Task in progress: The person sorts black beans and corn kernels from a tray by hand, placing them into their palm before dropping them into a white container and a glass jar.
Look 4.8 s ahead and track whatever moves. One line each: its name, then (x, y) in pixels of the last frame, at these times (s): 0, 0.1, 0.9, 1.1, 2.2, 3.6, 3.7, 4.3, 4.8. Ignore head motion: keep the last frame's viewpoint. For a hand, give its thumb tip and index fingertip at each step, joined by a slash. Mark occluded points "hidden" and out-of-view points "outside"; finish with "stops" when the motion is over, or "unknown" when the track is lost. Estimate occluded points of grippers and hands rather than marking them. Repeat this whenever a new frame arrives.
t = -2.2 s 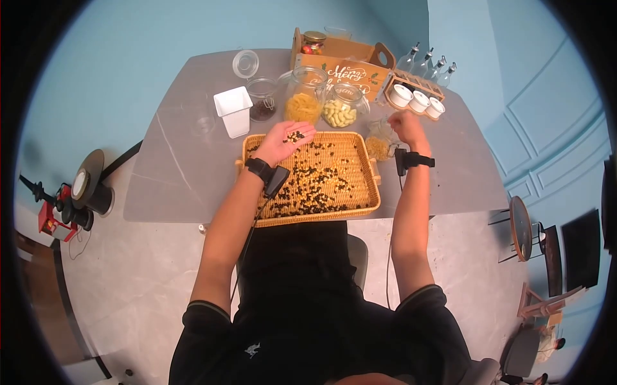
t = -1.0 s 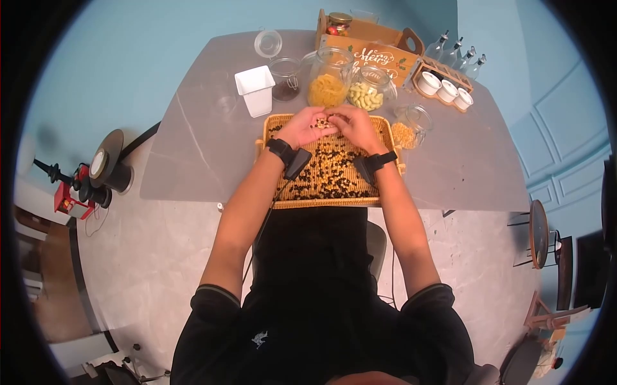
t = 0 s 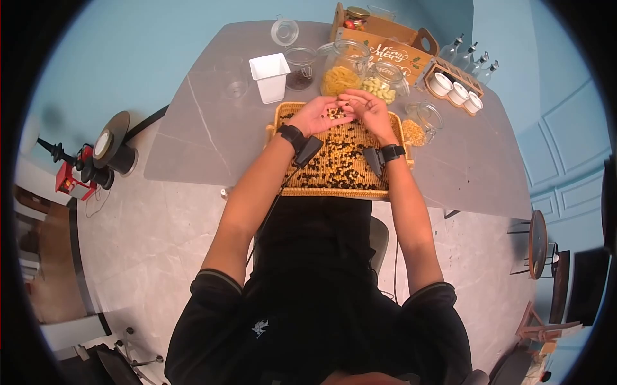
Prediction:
right hand: (352, 101)/(346, 91) (354, 100)/(348, 89) (359, 95)/(354, 89) (400, 88)/(399, 81) (341, 119)/(335, 110) (344, 107)/(345, 107) (348, 101)/(346, 103) (375, 90)/(371, 91) (436, 110)/(439, 109)

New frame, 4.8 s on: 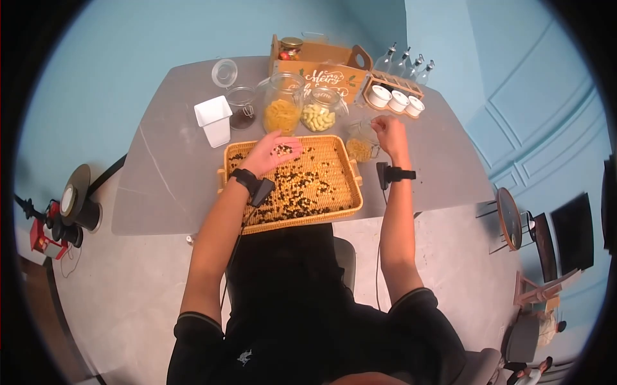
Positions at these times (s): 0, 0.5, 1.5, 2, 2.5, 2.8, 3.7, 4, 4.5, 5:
left hand: (280, 129)/(297, 139) (271, 124)/(292, 135) (269, 115)/(291, 131) (268, 115)/(290, 131) (272, 116)/(295, 131) (272, 115)/(295, 131) (273, 116)/(294, 133) stops
right hand: (375, 123)/(377, 121) (284, 136)/(281, 132) (289, 150)/(284, 141) (287, 150)/(283, 141) (285, 152)/(284, 145) (284, 152)/(285, 146) (292, 135)/(290, 131) (299, 129)/(296, 126) (334, 113)/(336, 112) (368, 120)/(369, 116)

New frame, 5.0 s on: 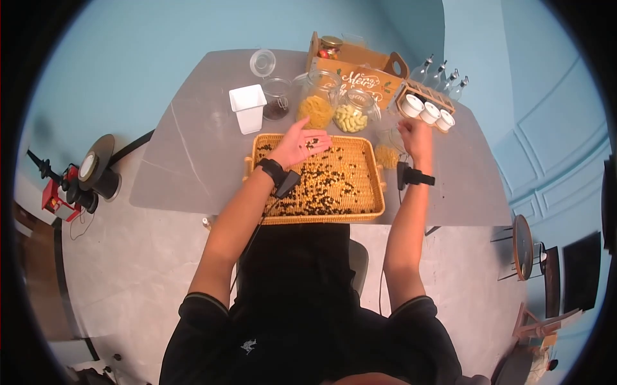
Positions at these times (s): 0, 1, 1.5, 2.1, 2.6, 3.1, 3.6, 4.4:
right hand: (399, 128)/(401, 124) (310, 149)/(309, 140) (314, 140)/(315, 136) (331, 121)/(328, 134) (343, 117)/(344, 129) (381, 114)/(371, 122) (406, 109)/(392, 110) (315, 140)/(311, 137)

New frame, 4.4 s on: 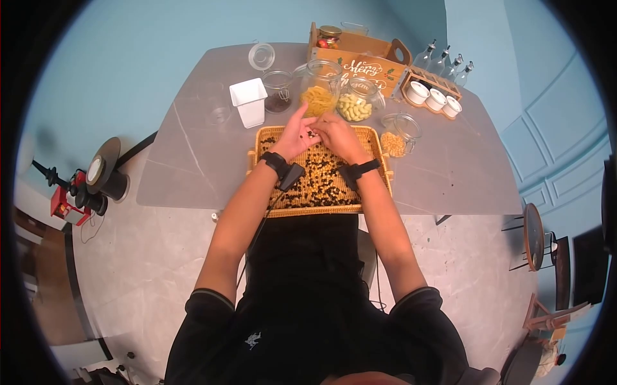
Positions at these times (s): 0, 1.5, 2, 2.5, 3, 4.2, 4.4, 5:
left hand: (307, 102)/(325, 116) (305, 101)/(322, 115) (300, 99)/(318, 113) (302, 99)/(321, 114) (298, 99)/(320, 113) stops
right hand: (318, 131)/(314, 128) (326, 125)/(326, 121) (324, 125)/(323, 121) (408, 108)/(409, 106) (322, 125)/(321, 118) (316, 133)/(315, 129) stops

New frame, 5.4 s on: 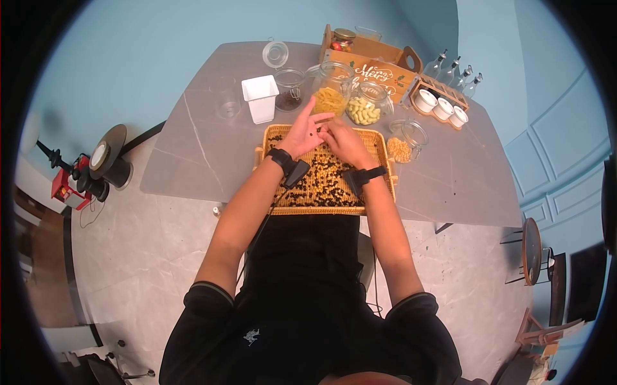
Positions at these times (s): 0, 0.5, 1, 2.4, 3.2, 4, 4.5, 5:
left hand: (312, 97)/(335, 115) (303, 93)/(332, 111) (307, 94)/(338, 115) (308, 95)/(338, 114) (317, 100)/(337, 120) (324, 102)/(345, 117) (310, 95)/(335, 105) (306, 97)/(328, 113)
right hand: (324, 134)/(327, 132) (325, 132)/(324, 129) (323, 133)/(323, 131) (323, 132)/(325, 126) (417, 120)/(424, 116) (342, 140)/(344, 138) (319, 155)/(324, 147) (318, 147)/(314, 141)

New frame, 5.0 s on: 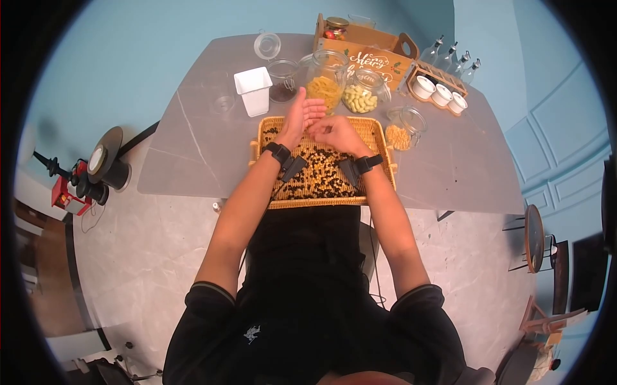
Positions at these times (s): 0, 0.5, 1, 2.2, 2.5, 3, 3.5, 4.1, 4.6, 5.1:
left hand: (300, 87)/(323, 103) (306, 97)/(332, 115) (314, 104)/(331, 110) (288, 38)/(297, 50) (289, 38)/(298, 50) (263, 29)/(280, 39) (263, 36)/(279, 53) (303, 70)/(289, 64) (299, 87)/(289, 80) (290, 88)/(287, 88)
right hand: (314, 138)/(310, 132) (327, 114)/(320, 108) (335, 109)/(328, 103) (329, 126)/(323, 126) (331, 126)/(324, 125) (329, 127)/(323, 128) (330, 127)/(324, 127) (333, 122)/(326, 121) (336, 116)/(331, 114) (338, 116)/(333, 115)

